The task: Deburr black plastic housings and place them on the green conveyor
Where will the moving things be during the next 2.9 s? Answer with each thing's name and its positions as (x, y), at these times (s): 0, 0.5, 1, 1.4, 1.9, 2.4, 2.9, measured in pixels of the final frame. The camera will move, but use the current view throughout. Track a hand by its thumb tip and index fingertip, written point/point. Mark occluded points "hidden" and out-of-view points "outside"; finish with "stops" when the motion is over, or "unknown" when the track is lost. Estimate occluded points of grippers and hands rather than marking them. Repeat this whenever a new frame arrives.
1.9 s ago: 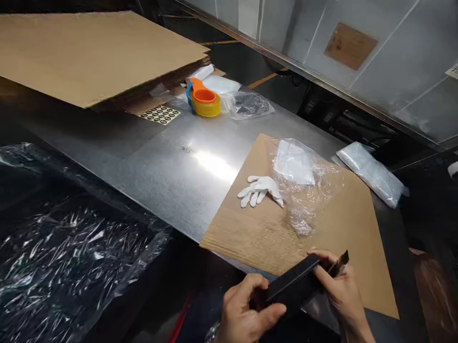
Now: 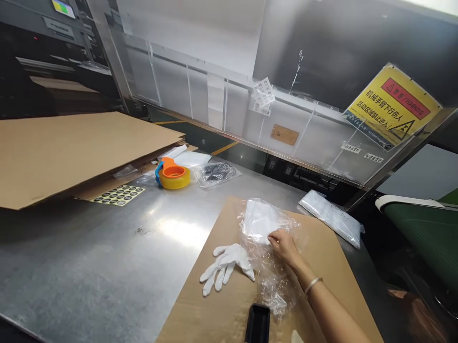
black plastic housing: (258, 325) (258, 325) (258, 325) (258, 325) (258, 325) outside outside
small clear plastic bag: hidden (258, 222) (269, 235) (283, 279) (276, 297) (251, 315) (235, 321)
right hand: (268, 238)/(268, 235) (260, 225)/(260, 222) (279, 245)/(280, 253) (296, 304)/(285, 314) (274, 342)/outside outside/(266, 338) outside

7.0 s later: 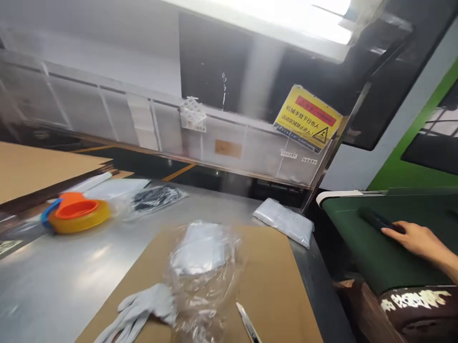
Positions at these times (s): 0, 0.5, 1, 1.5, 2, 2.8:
black plastic housing: (379, 222) outside hidden hidden hidden hidden
right hand: (382, 224)/(392, 228) outside unknown

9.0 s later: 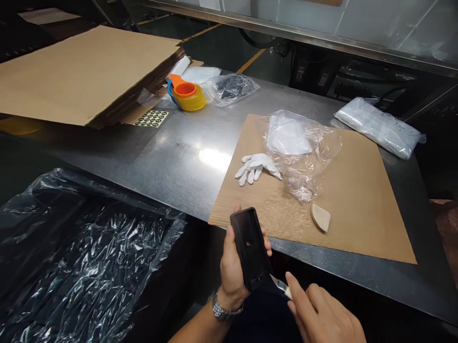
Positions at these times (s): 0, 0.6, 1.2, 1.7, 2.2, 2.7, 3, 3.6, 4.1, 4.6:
black plastic housing: (250, 248) (251, 251) (257, 249) (258, 250) (261, 244) (277, 257) (281, 260) (280, 281) (281, 275) (275, 268)
deburring knife with cream handle: (288, 292) (287, 296) (292, 291) (289, 289) (297, 318) (352, 235) (346, 232) stops
left hand: (233, 224)/(239, 206) (233, 228)/(237, 206) (244, 223)/(248, 208) (246, 223)/(250, 208) (253, 217)/(261, 204) (278, 228)/(299, 250) (287, 236)/(302, 250) (290, 243)/(306, 256) (285, 237)/(294, 238) (279, 225)/(303, 249)
right hand: (296, 299)/(289, 276) (295, 303)/(289, 282) (303, 299)/(296, 288) (301, 297)/(295, 293) (297, 292)/(290, 325) (330, 242)/(328, 227) (273, 301)/(271, 279) (318, 238)/(309, 229) (298, 248)/(291, 239) (302, 219)/(297, 237)

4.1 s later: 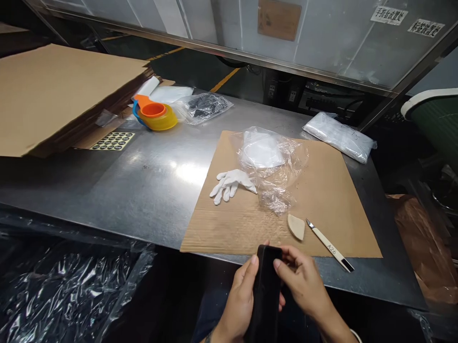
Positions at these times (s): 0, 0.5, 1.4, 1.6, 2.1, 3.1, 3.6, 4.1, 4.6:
black plastic housing: (266, 293) (259, 286) (260, 225) (261, 226) (261, 226) (261, 226) (263, 222) (263, 254) (260, 244)
small clear plastic bag: hidden hidden hidden (258, 148) (271, 159) (273, 193) (239, 206) (246, 215) (249, 230)
left hand: (258, 254)/(271, 252) (253, 242)/(278, 263) (250, 205)/(247, 198) (247, 201)/(244, 196) (270, 170)/(270, 154) (262, 201)/(263, 209) (222, 207)/(230, 201) (237, 225)/(242, 223) (250, 251)/(259, 241)
right hand: (272, 263)/(266, 254) (273, 233)/(272, 251) (259, 157)/(260, 155) (261, 153)/(260, 152) (283, 170)/(284, 179) (278, 201)/(288, 211) (266, 225)/(270, 226) (270, 262)/(269, 269) (268, 259)/(267, 246)

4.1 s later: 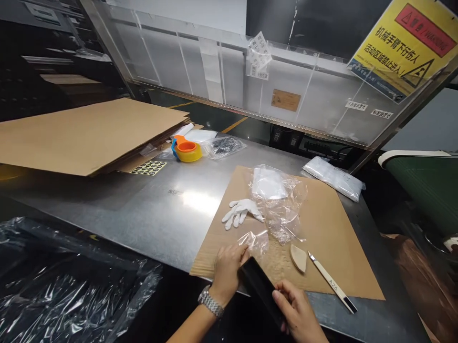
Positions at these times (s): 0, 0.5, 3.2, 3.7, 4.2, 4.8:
black plastic housing: (263, 293) (261, 280) hidden hidden hidden hidden
black plastic housing: hidden hidden outside outside (410, 233) (272, 308)
beige wedge-shaped sanding block: (298, 257) (298, 257) hidden hidden (298, 260) (253, 303)
small clear plastic bag: (254, 242) (257, 255) hidden hidden hidden hidden
left hand: (245, 250)/(249, 249) (257, 276)/(265, 268) unknown
right hand: (275, 289)/(273, 300) (273, 287)/(271, 275) outside outside (294, 269)/(291, 251) (270, 311)/(259, 290)

